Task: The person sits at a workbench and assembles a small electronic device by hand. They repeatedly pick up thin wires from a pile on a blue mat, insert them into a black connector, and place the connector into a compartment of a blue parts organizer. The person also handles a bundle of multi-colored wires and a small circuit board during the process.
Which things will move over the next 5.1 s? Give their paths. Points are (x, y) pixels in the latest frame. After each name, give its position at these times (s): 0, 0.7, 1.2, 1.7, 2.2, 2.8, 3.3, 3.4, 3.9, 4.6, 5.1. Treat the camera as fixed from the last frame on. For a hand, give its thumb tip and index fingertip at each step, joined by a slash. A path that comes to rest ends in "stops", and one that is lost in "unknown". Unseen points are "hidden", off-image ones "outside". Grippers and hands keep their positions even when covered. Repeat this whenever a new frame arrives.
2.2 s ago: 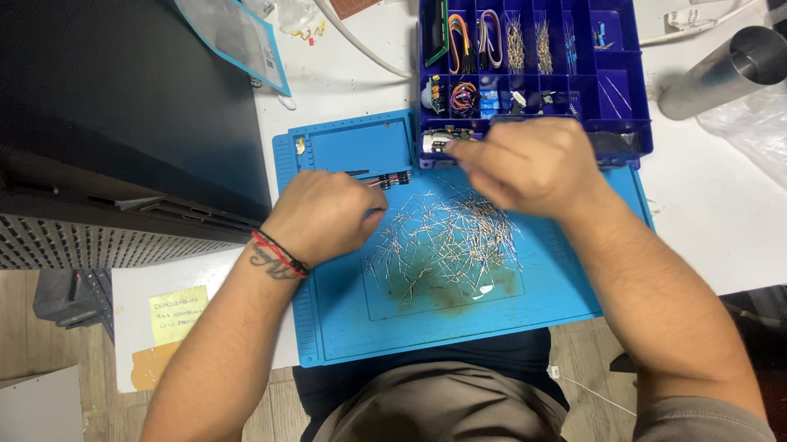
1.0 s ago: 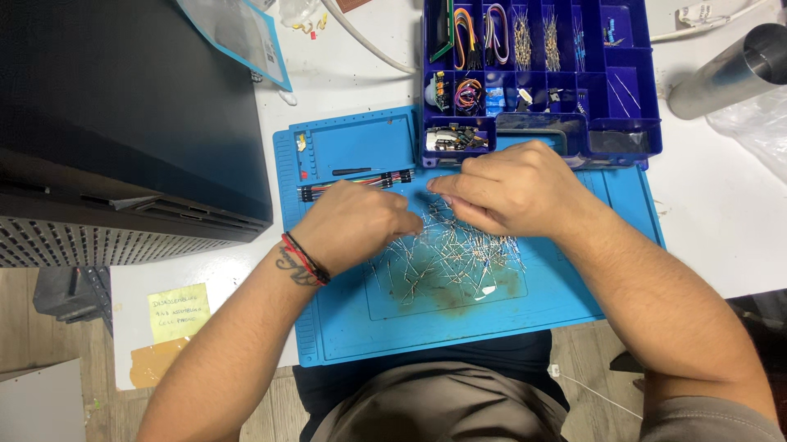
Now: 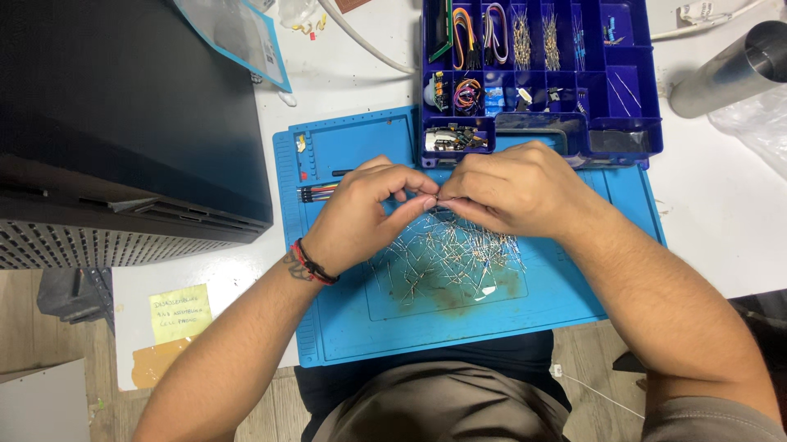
small blue resistor with thin leads: (437, 200) (440, 189) (449, 183) (440, 194) (441, 194) (440, 191) (440, 190) (439, 190) (440, 193) (436, 191) (437, 186)
left hand: (430, 203)/(433, 196) (427, 191)/(431, 182) (435, 212)/(441, 194) (430, 195)/(435, 188) (424, 191)/(433, 191) (428, 193)/(433, 194) (431, 192)/(436, 190) (433, 192)/(440, 184) (430, 195)/(437, 197) (425, 189)/(425, 190) (424, 184)/(424, 189)
right hand: (442, 195)/(450, 197) (447, 184)/(453, 185) (454, 177)/(465, 182) (443, 190)/(449, 190) (446, 188)/(445, 190) (441, 184)/(449, 191) (445, 181)/(455, 190) (448, 183)/(455, 189) (446, 186)/(448, 192) (445, 187)/(447, 187) (449, 176)/(450, 184)

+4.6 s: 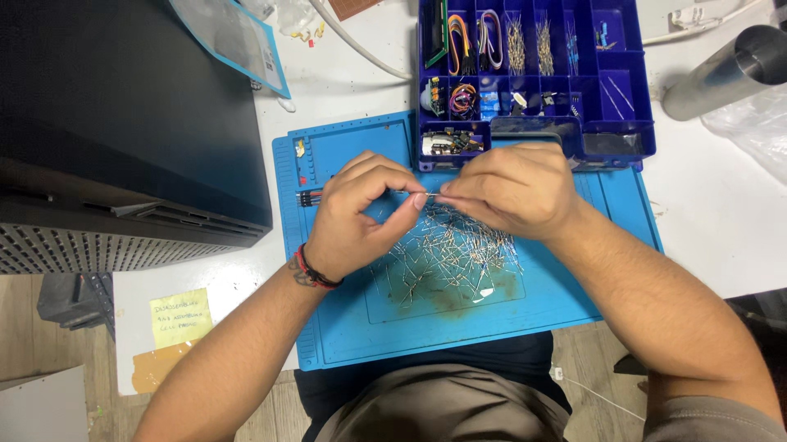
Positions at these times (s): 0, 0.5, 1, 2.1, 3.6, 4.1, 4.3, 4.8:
small blue resistor with thin leads: (433, 194) (434, 189) (556, 40) hidden hidden hidden hidden hidden
left hand: (422, 192)/(422, 193) (421, 187)/(421, 192) (417, 184)/(417, 169) outside outside (319, 80)/(300, 44) (356, 154)/(371, 135) (369, 210)/(363, 212)
right hand: (442, 190)/(443, 190) (446, 179)/(446, 187) (564, 48)/(574, 46) (486, 123)/(498, 137) (475, 135)/(487, 147) (446, 183)/(443, 164) (443, 181)/(441, 172) (446, 183)/(448, 179)

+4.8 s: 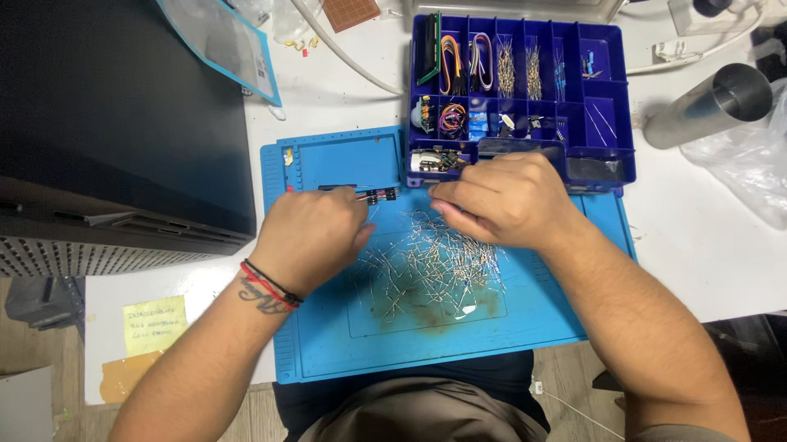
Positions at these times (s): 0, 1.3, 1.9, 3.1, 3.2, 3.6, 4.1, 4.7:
multi-colored jumper wire ribbon: (365, 195) (365, 195) (365, 195) (402, 196) (403, 196) (422, 207) (430, 227) (420, 229)
left hand: (355, 222)/(349, 224) (386, 207)/(381, 190) (332, 205)/(312, 210) (400, 203)/(393, 191) (399, 204)/(389, 191) (415, 225)/(413, 190) (427, 242)/(425, 202) (426, 233)/(427, 217)
right hand: (433, 201)/(434, 196) (473, 144)/(491, 163) (551, 77)/(550, 57) (412, 228)/(439, 181) (398, 244)/(421, 177) (394, 250)/(412, 154) (414, 231)/(409, 208) (410, 227)/(432, 226)

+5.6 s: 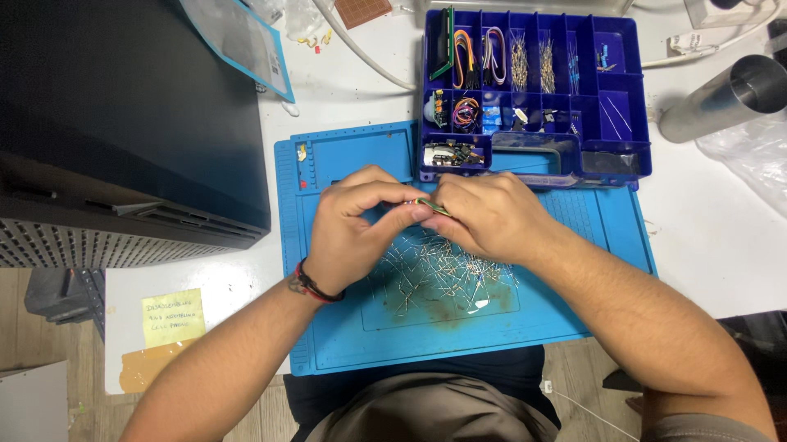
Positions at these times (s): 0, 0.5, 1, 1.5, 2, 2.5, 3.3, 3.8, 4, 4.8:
multi-colored jumper wire ribbon: (430, 205) (435, 203) (424, 195) (515, 85) (469, 52) (463, 59) (464, 54) (464, 53) (463, 53) (466, 63)
left hand: (428, 210)/(426, 199) (434, 217)/(431, 189) (425, 203)/(419, 180) (384, 166)/(387, 152) (378, 159)/(381, 147) (375, 159)/(370, 137) (378, 161)/(372, 137) (378, 162)/(373, 139) (378, 163)/(373, 139) (372, 158)/(367, 136)
right hand: (425, 219)/(447, 216) (433, 215)/(454, 216) (438, 210)/(433, 189) (524, 94)/(522, 86) (478, 36)/(489, 37) (464, 34)/(488, 49) (472, 67)/(465, 66) (481, 67)/(468, 65) (474, 70)/(463, 45) (484, 63)/(467, 36)

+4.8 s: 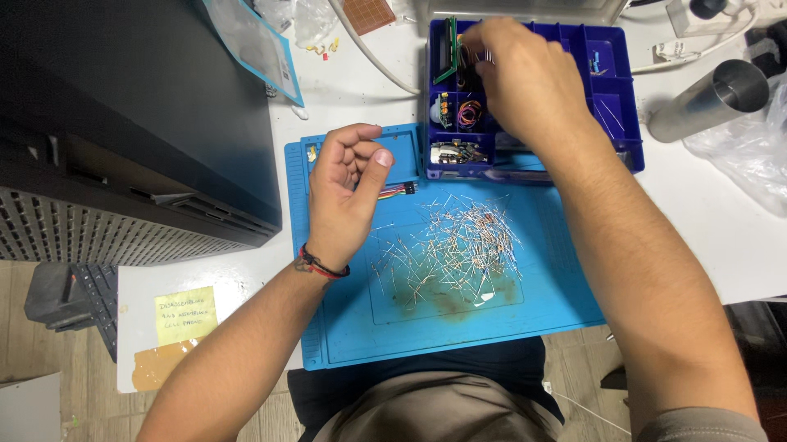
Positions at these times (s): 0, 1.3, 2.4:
left hand: (384, 155)/(378, 135) (384, 154)/(378, 134) (432, 200)/(427, 205)
right hand: (486, 67)/(469, 42) (474, 67)/(467, 65) (476, 169)/(470, 165)

